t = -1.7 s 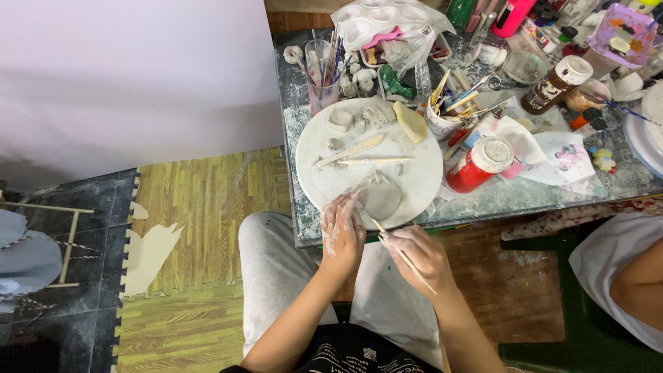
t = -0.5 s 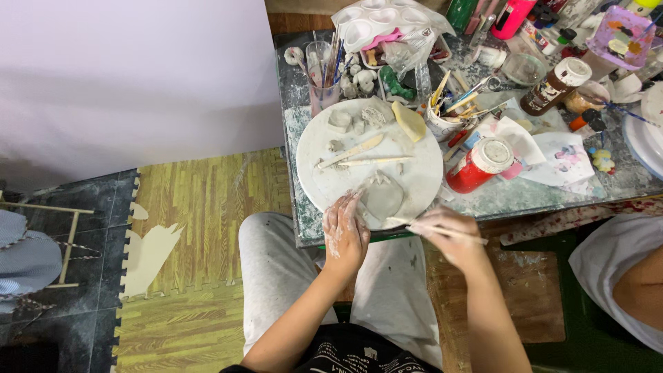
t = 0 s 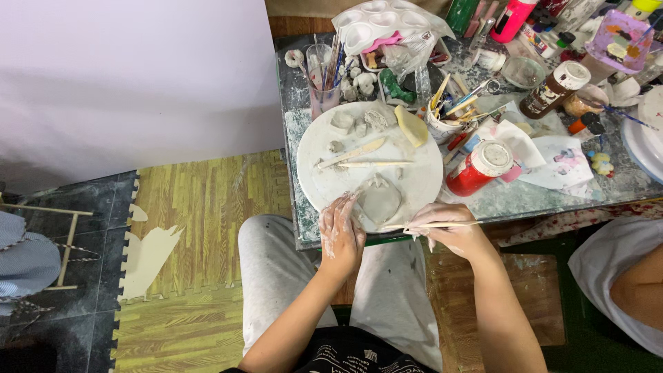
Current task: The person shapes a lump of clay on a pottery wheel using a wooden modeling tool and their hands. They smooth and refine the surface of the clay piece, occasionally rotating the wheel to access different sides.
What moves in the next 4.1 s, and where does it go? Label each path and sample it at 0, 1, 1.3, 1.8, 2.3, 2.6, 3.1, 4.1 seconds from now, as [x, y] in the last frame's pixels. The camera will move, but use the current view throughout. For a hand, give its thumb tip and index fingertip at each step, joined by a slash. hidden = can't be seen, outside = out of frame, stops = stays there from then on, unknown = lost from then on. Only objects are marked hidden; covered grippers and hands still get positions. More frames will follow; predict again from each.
wooden modeling tool: [431, 225] [427, 224] [446, 207] [426, 210] [437, 203] [437, 206] [437, 209] [426, 219]
left hand: [356, 226]/[353, 197] [351, 223]/[350, 195] [349, 226]/[350, 197] [349, 227]/[353, 197] [348, 224]/[353, 197] [350, 225]/[354, 197] [351, 226]/[354, 197] [341, 220]/[345, 198]
right hand: [423, 229]/[415, 224] [416, 229]/[408, 223] [432, 209]/[425, 204] [416, 215]/[412, 212] [421, 206]/[421, 204] [419, 212]/[421, 206] [416, 214]/[419, 211] [418, 228]/[411, 219]

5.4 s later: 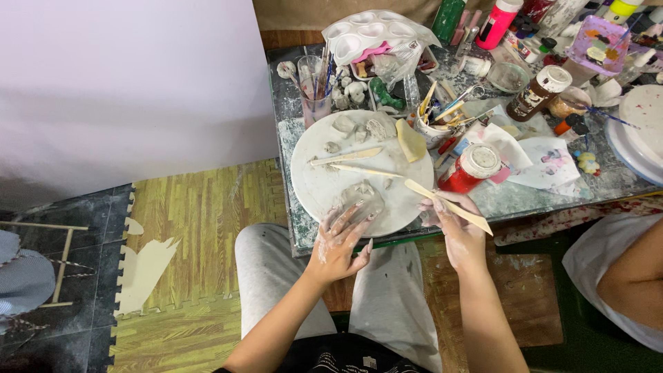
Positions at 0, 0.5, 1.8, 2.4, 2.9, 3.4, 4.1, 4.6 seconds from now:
wooden modeling tool: [449, 205] [454, 214] [446, 213] [452, 227] [430, 215] [415, 219] [412, 216] [410, 208]
left hand: [368, 245]/[370, 216] [378, 248]/[375, 217] [333, 212]/[319, 184] [340, 220]/[322, 195] [335, 223]/[331, 201] [340, 226]/[338, 199] [344, 229]/[343, 200] [342, 225]/[333, 195]
right hand: [438, 205]/[436, 196] [444, 211]/[443, 202] [429, 210]/[428, 207] [452, 216]/[449, 199] [419, 210]/[416, 207] [404, 207]/[409, 217] [407, 211]/[411, 212] [402, 202]/[406, 203]

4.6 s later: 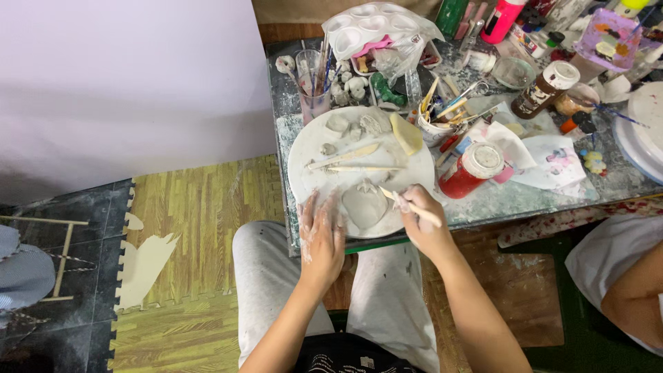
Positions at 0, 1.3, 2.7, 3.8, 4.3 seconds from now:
wooden modeling tool: [410, 206] [401, 195] [410, 187] [430, 209] [425, 204]
left hand: [341, 223]/[332, 193] [359, 199]/[355, 167] [360, 204]/[334, 171] [364, 206]/[353, 174] [358, 211]/[354, 182]
right hand: [403, 200]/[406, 201] [390, 188]/[394, 193] [396, 191]/[394, 190] [416, 209]/[413, 200] [415, 196]/[411, 196]

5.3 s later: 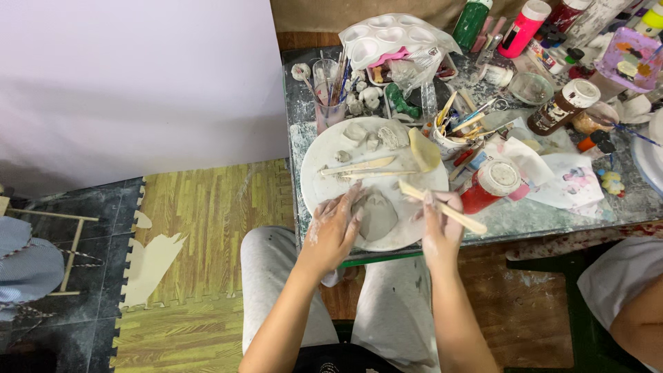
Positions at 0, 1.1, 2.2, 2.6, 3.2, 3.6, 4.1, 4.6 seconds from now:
wooden modeling tool: [442, 207] [424, 229] [450, 233] [434, 228] [433, 230] [443, 231] [420, 228] [433, 227]
flat gray clay piece: [375, 214] [389, 220] stops
left hand: [361, 216]/[357, 183] [386, 243]/[367, 195] [380, 243]/[359, 194] [381, 242]/[378, 200] [386, 251]/[386, 205] [381, 250]/[379, 205] [384, 249]/[367, 203] [386, 250]/[369, 202]
right hand: [426, 201]/[425, 197] [409, 217]/[413, 219] [434, 222]/[436, 224] [420, 217]/[421, 220] [416, 218]/[420, 221] [426, 222]/[429, 224] [405, 222]/[408, 217] [418, 221]/[424, 220]

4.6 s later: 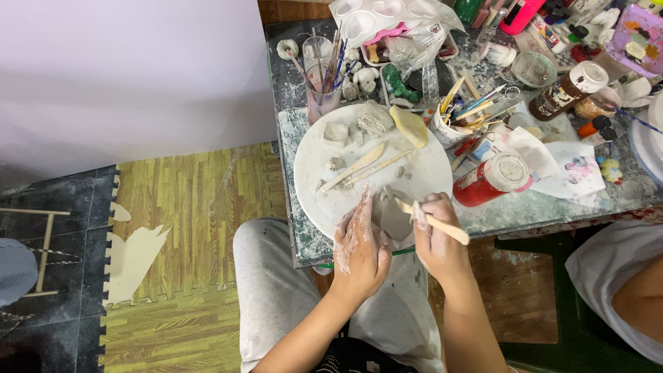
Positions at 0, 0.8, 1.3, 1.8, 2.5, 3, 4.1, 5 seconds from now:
wooden modeling tool: [431, 220] [440, 226] [421, 223] [437, 213] [438, 218] [461, 210] [496, 214] [414, 206]
flat gray clay piece: [391, 214] [381, 217] [385, 219] [386, 218] [386, 218] [387, 219] [346, 199] [359, 209]
left hand: [382, 243]/[365, 195] [364, 244]/[366, 202] [377, 234]/[383, 192] [375, 238]/[380, 195] [377, 233]/[373, 193] [382, 239]/[392, 202] [329, 194]/[325, 162] [363, 227]/[366, 193]
right hand: [416, 213]/[422, 212] [427, 219]/[425, 217] [406, 216]/[405, 213] [422, 206]/[423, 203] [423, 212]/[421, 208] [443, 202]/[445, 200] [499, 221]/[478, 198] [400, 202]/[394, 201]

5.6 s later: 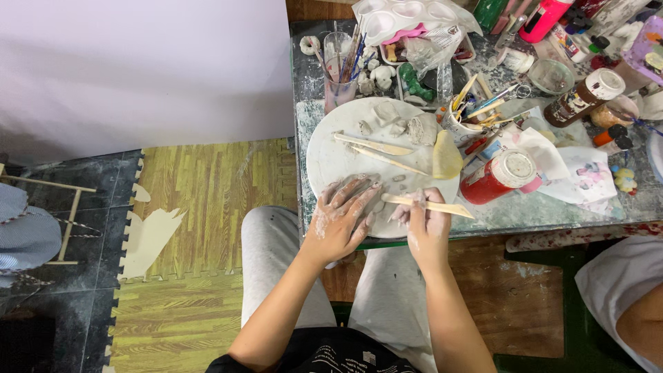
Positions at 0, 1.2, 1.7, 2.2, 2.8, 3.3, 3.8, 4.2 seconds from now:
wooden modeling tool: [428, 205] [427, 200] [419, 206] [441, 197] [436, 193] [432, 196] [429, 215] [423, 228]
left hand: [372, 218]/[376, 186] [367, 220]/[374, 186] [364, 217]/[355, 181] [365, 218]/[359, 183] [365, 215]/[353, 181] [366, 214]/[350, 183] stops
right hand: [415, 194]/[408, 200] [416, 191]/[410, 199] [407, 201]/[403, 205] [424, 192]/[425, 192] [423, 188]/[426, 193] [418, 192]/[421, 195] [417, 202]/[421, 214] [413, 212]/[420, 226]

